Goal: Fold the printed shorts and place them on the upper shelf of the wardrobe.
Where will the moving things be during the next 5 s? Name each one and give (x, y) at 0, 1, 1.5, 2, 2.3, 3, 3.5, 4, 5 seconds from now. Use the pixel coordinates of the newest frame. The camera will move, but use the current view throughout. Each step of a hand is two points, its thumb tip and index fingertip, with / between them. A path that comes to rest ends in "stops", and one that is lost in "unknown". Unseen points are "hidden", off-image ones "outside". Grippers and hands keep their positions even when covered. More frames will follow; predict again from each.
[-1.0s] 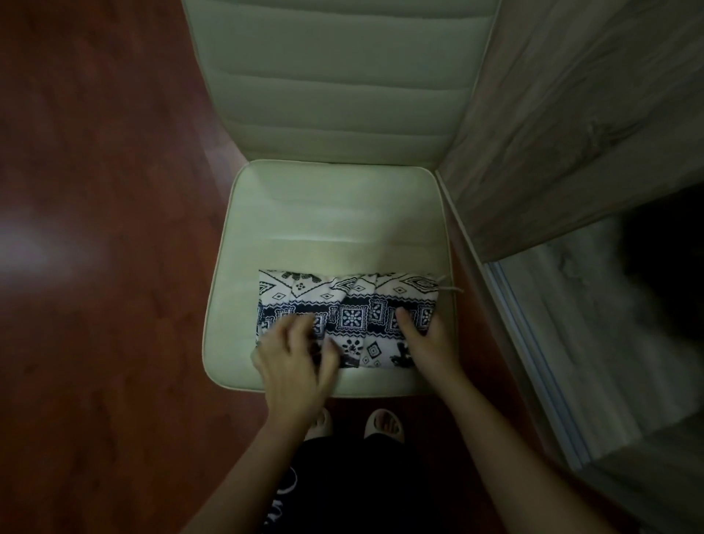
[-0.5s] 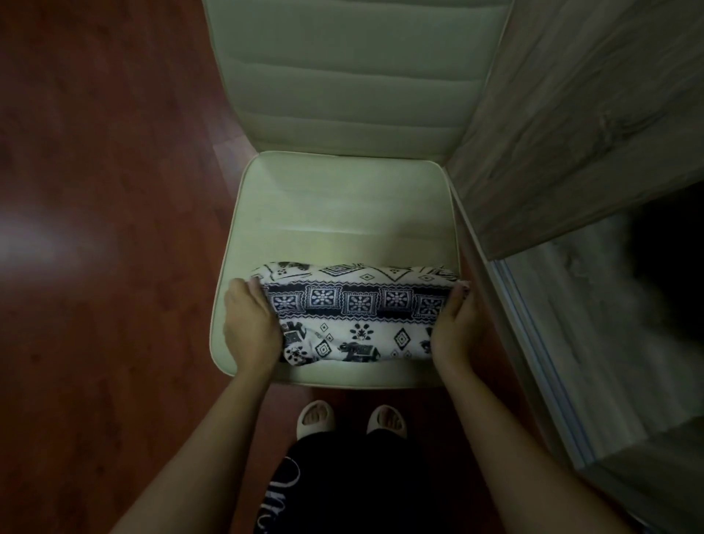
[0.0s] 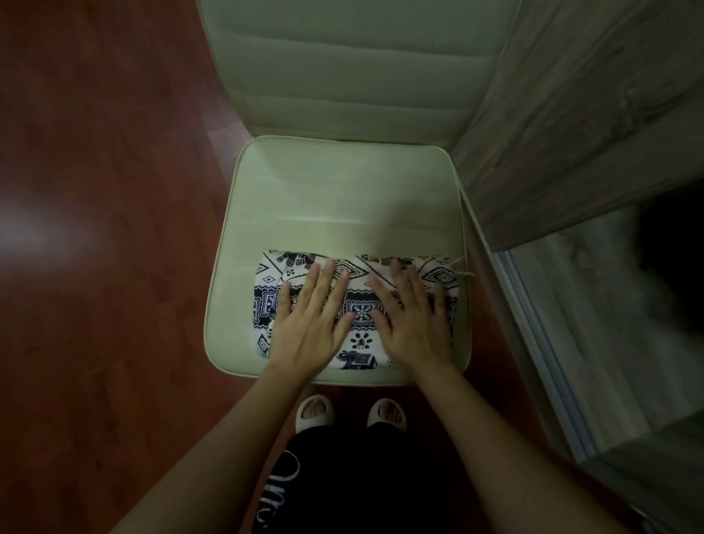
black-and-white printed shorts: (356, 309) (358, 309) (349, 305) (392, 143) hidden hidden hidden hidden hidden
left hand: (351, 310)/(338, 267) (298, 302)/(287, 264) (294, 298)/(265, 306) (260, 66)/(200, 68) unknown
right hand: (371, 304)/(375, 270) (386, 303)/(457, 287) (387, 294)/(433, 296) (537, 93)/(578, 133) unknown

